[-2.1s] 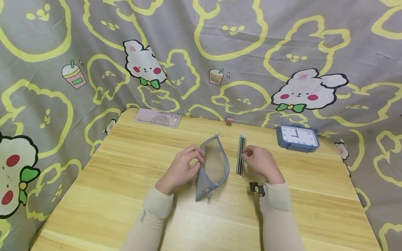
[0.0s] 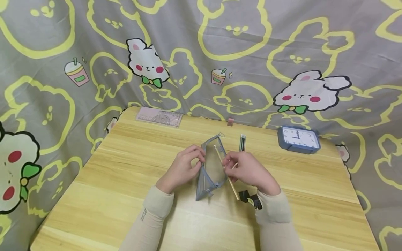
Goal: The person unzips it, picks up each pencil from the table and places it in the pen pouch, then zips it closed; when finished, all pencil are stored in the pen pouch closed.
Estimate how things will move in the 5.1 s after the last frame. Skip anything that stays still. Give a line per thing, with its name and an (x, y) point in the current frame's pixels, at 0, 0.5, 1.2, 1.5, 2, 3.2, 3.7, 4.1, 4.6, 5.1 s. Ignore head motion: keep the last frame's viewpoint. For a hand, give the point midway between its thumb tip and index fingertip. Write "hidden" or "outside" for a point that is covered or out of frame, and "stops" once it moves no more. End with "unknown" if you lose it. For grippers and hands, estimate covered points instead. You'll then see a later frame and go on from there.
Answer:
yellow pencil: (227, 173) (219, 170) (217, 164) hidden hidden hidden hidden hidden hidden hidden
dark blue pencil: (244, 144) (244, 144) (244, 144) (244, 144) (244, 144) (246, 160) (244, 157) (231, 170) (218, 167) (210, 163)
right hand: (226, 170) (218, 168) (218, 161) (224, 157) (249, 157) (248, 160) (246, 157) (232, 166) (218, 165) (213, 162)

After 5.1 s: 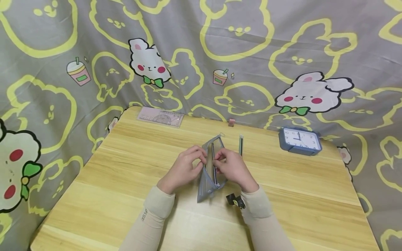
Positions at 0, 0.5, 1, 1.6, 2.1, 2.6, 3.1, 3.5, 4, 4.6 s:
black pencil: (242, 146) (242, 146) (242, 146) (246, 155) (248, 159) (242, 165) (229, 172) (227, 174) (224, 168) (224, 164)
right hand: (214, 163) (236, 153) (236, 154) (249, 157) (250, 155) (240, 159) (225, 167) (222, 166) (222, 161) (222, 156)

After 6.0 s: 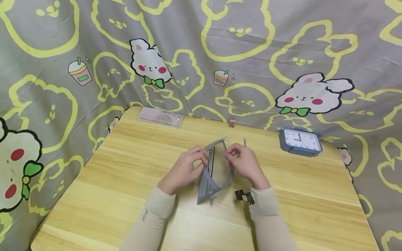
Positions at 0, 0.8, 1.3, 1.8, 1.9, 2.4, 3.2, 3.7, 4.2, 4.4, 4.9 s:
gray mesh pen pouch: (215, 170) (214, 170) (214, 170) (213, 170) (214, 170) (213, 170) (211, 172) (213, 175) (217, 173) (217, 175) (220, 177)
light blue pencil: (245, 142) (245, 153) (241, 165) (240, 165) (239, 162) (230, 175) (217, 170) (214, 166) (207, 169) (212, 169) (215, 171)
right hand: (227, 155) (245, 155) (241, 166) (242, 160) (241, 158) (230, 174) (218, 167) (212, 168) (238, 152) (235, 148) (232, 146)

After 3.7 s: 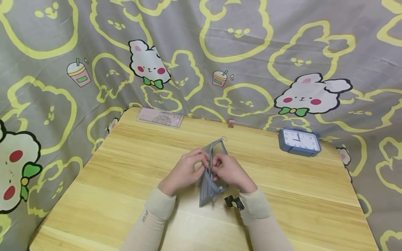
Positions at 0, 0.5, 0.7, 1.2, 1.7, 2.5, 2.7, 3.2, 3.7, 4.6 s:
gray mesh pen pouch: (212, 176) (216, 174) (216, 175) (219, 177) (213, 175) (224, 163) (226, 160) (227, 157) stops
light blue pencil: (212, 166) (212, 168) (214, 169) (215, 172) (214, 174) hidden hidden hidden hidden hidden
left hand: (205, 168) (205, 167) (206, 168) (207, 170) (206, 168) (205, 160) (206, 162) (201, 160) (195, 157) (195, 151)
right hand: (211, 168) (237, 152) (234, 149) (231, 147) (233, 149) (250, 149) (254, 149) (257, 149) (255, 150) (255, 153)

